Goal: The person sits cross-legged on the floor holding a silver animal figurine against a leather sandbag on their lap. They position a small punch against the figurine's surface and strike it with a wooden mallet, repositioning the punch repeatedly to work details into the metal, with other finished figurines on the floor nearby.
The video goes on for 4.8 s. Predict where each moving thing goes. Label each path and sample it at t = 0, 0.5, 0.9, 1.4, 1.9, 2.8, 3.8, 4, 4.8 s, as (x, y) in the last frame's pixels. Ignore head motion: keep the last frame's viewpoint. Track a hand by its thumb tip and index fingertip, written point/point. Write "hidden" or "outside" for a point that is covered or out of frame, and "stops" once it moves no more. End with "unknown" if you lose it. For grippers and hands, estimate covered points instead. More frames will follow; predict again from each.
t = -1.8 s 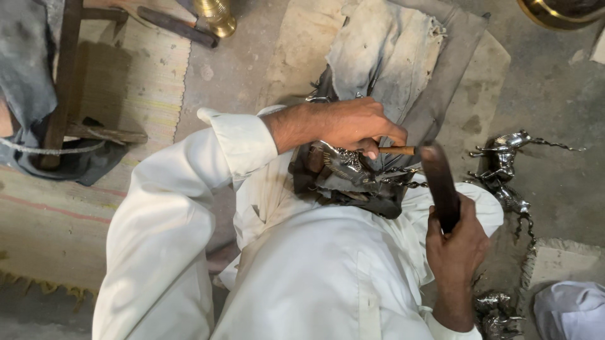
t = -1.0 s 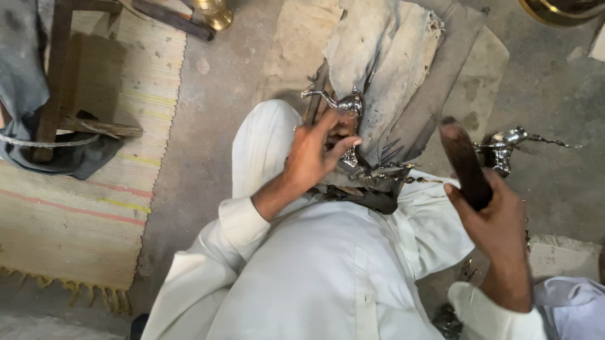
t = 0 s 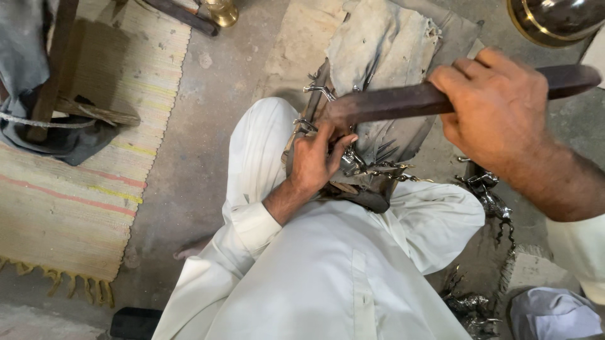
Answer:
small orange-brown punch: (337, 132) (338, 133) (339, 131) (344, 133) (344, 139) (352, 136) (358, 134) stops
dark wooden stick mallet: (463, 94) (472, 97) (453, 82) (476, 105) (474, 113) (451, 107) (455, 117) (468, 125) (466, 126)
left hand: (352, 138)/(338, 132) (355, 136)/(339, 127) (352, 138)/(338, 128) (352, 143)/(343, 123) (353, 143)/(342, 136) (351, 144)/(350, 126) (359, 146)/(359, 121) (360, 147)/(359, 123) (361, 147)/(364, 122)
right hand: (450, 107)/(442, 89) (451, 109)/(447, 89) (453, 99)/(452, 82) (460, 113)/(455, 97) (459, 121)/(453, 107) (459, 110)/(460, 101) (454, 126)/(462, 115) (462, 133)/(462, 117) (455, 132)/(463, 119)

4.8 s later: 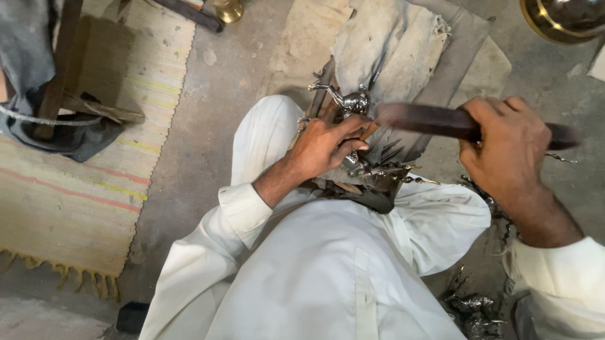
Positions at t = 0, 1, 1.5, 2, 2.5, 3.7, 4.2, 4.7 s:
small orange-brown punch: (366, 134) (365, 121) (368, 128) (370, 136) (369, 137) (370, 138) (373, 145) (377, 153)
dark wooden stick mallet: (475, 126) (487, 134) (456, 147) (451, 149) (466, 146) (507, 130) (463, 177) (444, 205)
left hand: (367, 146)/(370, 120) (364, 137)/(366, 110) (367, 143)/(371, 117) (364, 149)/(374, 127) (366, 151)/(372, 126) (365, 151)/(371, 128) (367, 160)/(384, 137) (367, 165)/(385, 145)
right hand: (463, 131)/(473, 118) (479, 150)/(483, 129) (443, 158)/(455, 148) (442, 159)/(453, 147) (461, 153)/(465, 139) (464, 144)/(479, 134) (437, 197)/(452, 177) (417, 206)/(442, 197)

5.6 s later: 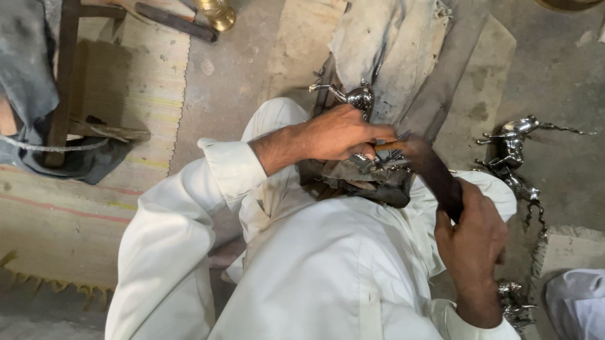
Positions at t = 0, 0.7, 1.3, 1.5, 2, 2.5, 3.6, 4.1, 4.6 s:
small orange-brown punch: (386, 147) (386, 148) (383, 150) (383, 154) (386, 153) (386, 152) hidden (358, 277) (260, 106)
dark wooden stick mallet: (452, 196) (457, 195) (433, 195) (424, 198) (435, 200) (468, 207) (466, 182) (418, 224) hidden
left hand: (377, 158)/(394, 139) (376, 158)/(393, 140) (368, 158)/(390, 142) (370, 160)/(391, 147) (372, 160)/(394, 143) (372, 158)/(395, 142) (460, 289)/(494, 302) (334, 285)/(351, 290) (270, 105)/(272, 95)
right hand: (441, 200)/(462, 183) (445, 204)/(462, 184) (413, 207)/(431, 195) (406, 208)/(429, 195) (423, 210)/(448, 190) (430, 205)/(454, 194) (438, 183)/(448, 174) (402, 209)/(415, 197) (413, 176)/(407, 167)

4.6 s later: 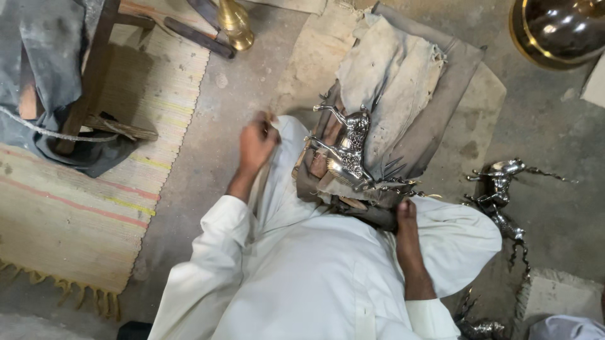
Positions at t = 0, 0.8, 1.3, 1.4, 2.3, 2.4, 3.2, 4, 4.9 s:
small orange-brown punch: (268, 123) hidden hidden hidden (315, 134) (322, 136) (375, 147) (380, 151) (382, 154)
dark wooden stick mallet: hidden hidden hidden hidden (434, 181) (444, 196) (486, 174) (476, 149) (492, 146)
left hand: (277, 124)/(280, 114) (333, 151)/(331, 143) (301, 138)/(301, 121) (285, 127)/(290, 113) (326, 150)/(323, 133) (331, 155)/(329, 137) (371, 164)/(374, 142) (373, 166)/(380, 145) (376, 169)/(382, 150)
right hand: (405, 204)/(400, 196) (402, 205)/(413, 187) (424, 206)/(441, 189) (438, 194)/(442, 184) (427, 184)/(420, 180) (432, 193)/(428, 192) (462, 190)/(470, 179) (462, 162)/(471, 151) (457, 162)/(471, 149)

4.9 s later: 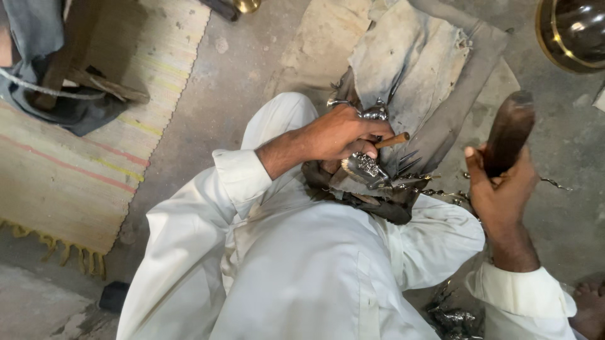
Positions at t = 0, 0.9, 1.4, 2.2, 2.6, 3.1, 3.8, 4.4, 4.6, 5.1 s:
small orange-brown punch: (388, 143) (385, 139) (387, 145) (387, 149) (390, 150) (388, 151) (388, 151) (367, 113) (358, 117) (352, 120)
dark wooden stick mallet: (503, 146) (467, 160) (470, 163) (478, 169) (507, 166) (480, 175) (482, 175) (489, 175) (488, 168) (455, 149)
left hand: (379, 158)/(388, 138) (379, 158)/(390, 138) (377, 159)/(388, 138) (376, 160)/(389, 144) (375, 159)/(389, 146) (376, 161)/(390, 148) (377, 162)/(393, 148) (361, 132)/(366, 112) (361, 136)/(359, 116) (360, 137)/(352, 118)
right hand: (463, 159)/(480, 147) (448, 166)/(467, 160) (465, 167)/(476, 156) (469, 167)/(479, 166) (468, 168)/(480, 161) (470, 171)/(484, 169) (478, 180)/(483, 172) (470, 184)/(483, 180) (463, 185)/(473, 171) (439, 167)/(456, 153)

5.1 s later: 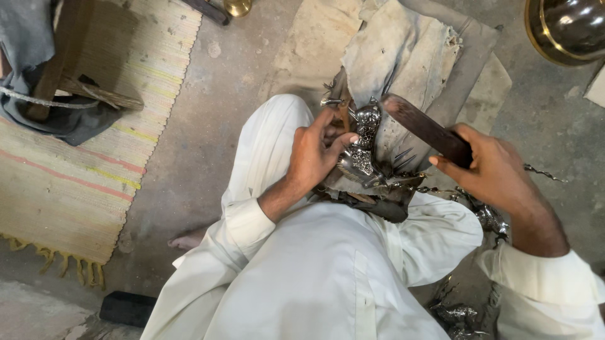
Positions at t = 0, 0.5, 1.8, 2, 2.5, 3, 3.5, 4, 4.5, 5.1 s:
dark wooden stick mallet: (449, 144) (440, 96) (443, 63) (477, 86) (474, 93) (483, 87) (479, 89) (471, 97) (466, 91) (465, 72)
left hand: (354, 136)/(345, 117) (352, 135)/(340, 112) (355, 133)/(343, 118) (351, 131)/(341, 119) (359, 140)/(350, 120) (361, 139)/(350, 120) (359, 136)/(348, 120) (357, 140)/(342, 128) stops
right hand: (434, 164)/(450, 149) (427, 108)/(431, 84) (452, 80)/(448, 53) (456, 93)/(441, 73) (462, 105)/(449, 77) (473, 99)/(458, 71) (472, 99)/(454, 77) (454, 113)/(445, 88) (454, 108)/(437, 81) (461, 87)/(445, 65)

